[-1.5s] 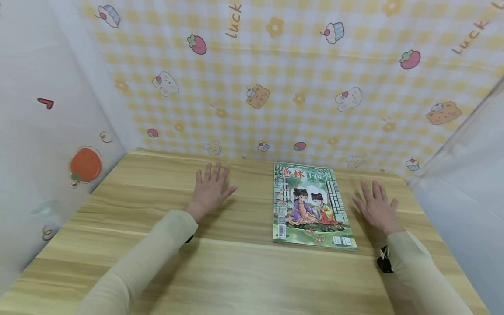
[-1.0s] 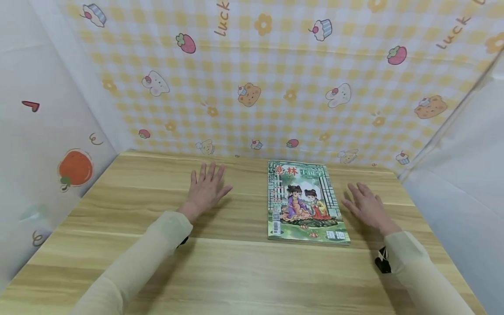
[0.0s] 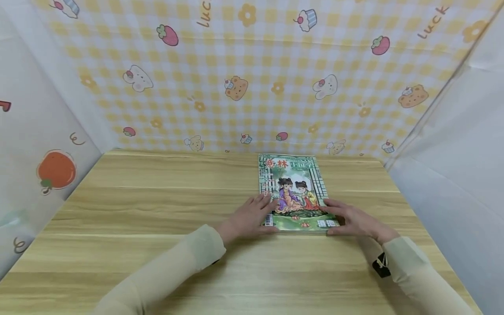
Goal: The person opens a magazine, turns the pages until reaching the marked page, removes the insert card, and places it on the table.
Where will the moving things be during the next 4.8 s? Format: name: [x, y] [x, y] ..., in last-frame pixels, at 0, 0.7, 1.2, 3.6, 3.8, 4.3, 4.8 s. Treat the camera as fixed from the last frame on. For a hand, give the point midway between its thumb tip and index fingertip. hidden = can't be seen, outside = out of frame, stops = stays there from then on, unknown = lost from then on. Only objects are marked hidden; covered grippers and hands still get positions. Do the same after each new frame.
illustrated magazine: [294, 192] [294, 192] [294, 190] [288, 190] [286, 190] [281, 190] [269, 190]
left hand: [275, 216] [277, 219] [282, 219] [250, 169] [239, 173] [238, 177] [244, 192]
right hand: [322, 222] [328, 218] [327, 211] [312, 206] [316, 217] [318, 225] [321, 224]

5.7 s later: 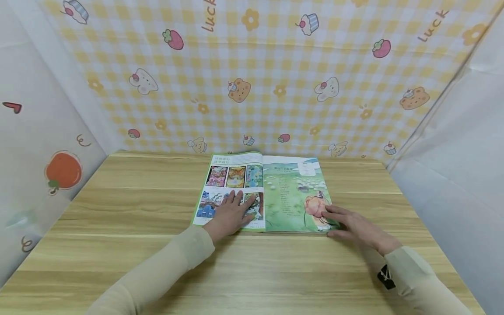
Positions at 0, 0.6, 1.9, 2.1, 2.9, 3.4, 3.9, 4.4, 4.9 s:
left hand: [252, 206] [251, 207] [256, 205] [266, 205] [304, 203] [291, 191] [260, 180] [240, 181] [235, 195]
right hand: [324, 226] [326, 225] [335, 211] [333, 208] [328, 203] [325, 197] [323, 209] [322, 222] [322, 225]

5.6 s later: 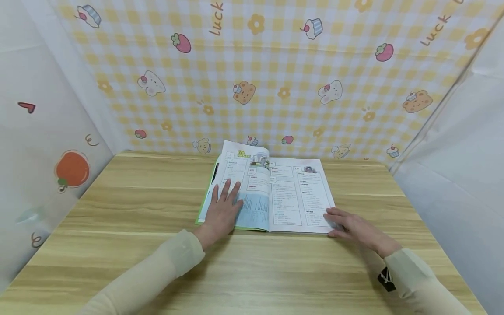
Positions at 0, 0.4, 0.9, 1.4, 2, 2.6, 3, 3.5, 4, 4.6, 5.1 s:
left hand: [234, 209] [240, 213] [241, 216] [244, 216] [246, 218] [259, 213] [284, 214] [306, 205] [289, 188] [249, 181] [249, 189]
right hand: [326, 227] [326, 227] [328, 228] [332, 228] [337, 223] [335, 211] [331, 205] [325, 202] [323, 192] [322, 219] [323, 228]

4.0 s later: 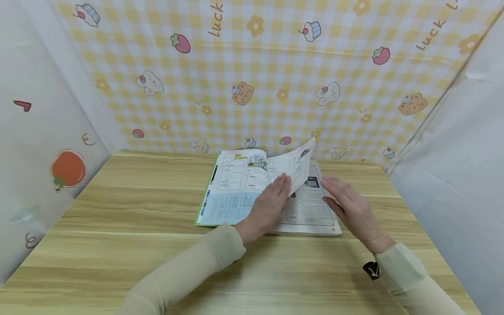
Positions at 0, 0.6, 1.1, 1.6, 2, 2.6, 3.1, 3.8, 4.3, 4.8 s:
left hand: [287, 189] [248, 181] [247, 190] [251, 203] [243, 210] [244, 215] [245, 216] [247, 214] [254, 214] [258, 213]
right hand: [321, 192] [320, 220] [320, 228] [322, 228] [322, 228] [322, 227] [327, 226] [330, 220] [329, 216] [329, 213]

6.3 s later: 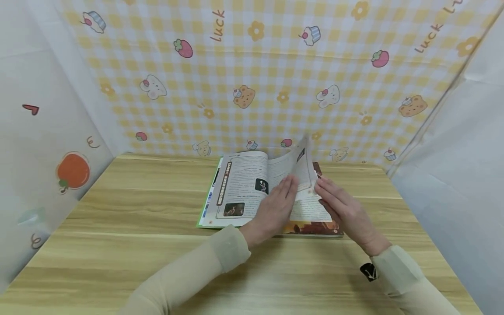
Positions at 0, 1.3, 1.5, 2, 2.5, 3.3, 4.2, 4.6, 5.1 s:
left hand: [290, 191] [245, 203] [247, 208] [245, 218] [251, 219] [283, 213] [293, 188] [255, 175] [240, 185]
right hand: [316, 196] [326, 227] [326, 228] [330, 231] [334, 221] [327, 203] [315, 190] [321, 212] [324, 227]

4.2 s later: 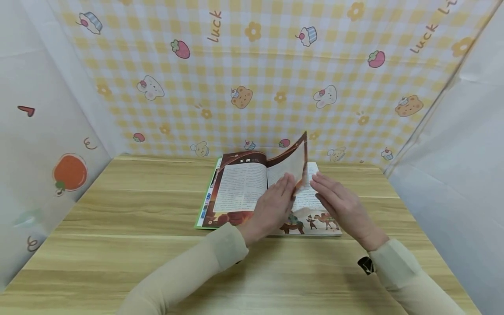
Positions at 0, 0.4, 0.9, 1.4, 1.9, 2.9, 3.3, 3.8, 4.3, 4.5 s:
left hand: [291, 188] [253, 175] [238, 186] [235, 209] [235, 215] [258, 211] [278, 211] [297, 204] [286, 190] [272, 185]
right hand: [312, 190] [319, 212] [322, 227] [322, 227] [327, 229] [325, 209] [320, 203] [312, 198] [311, 195] [318, 199]

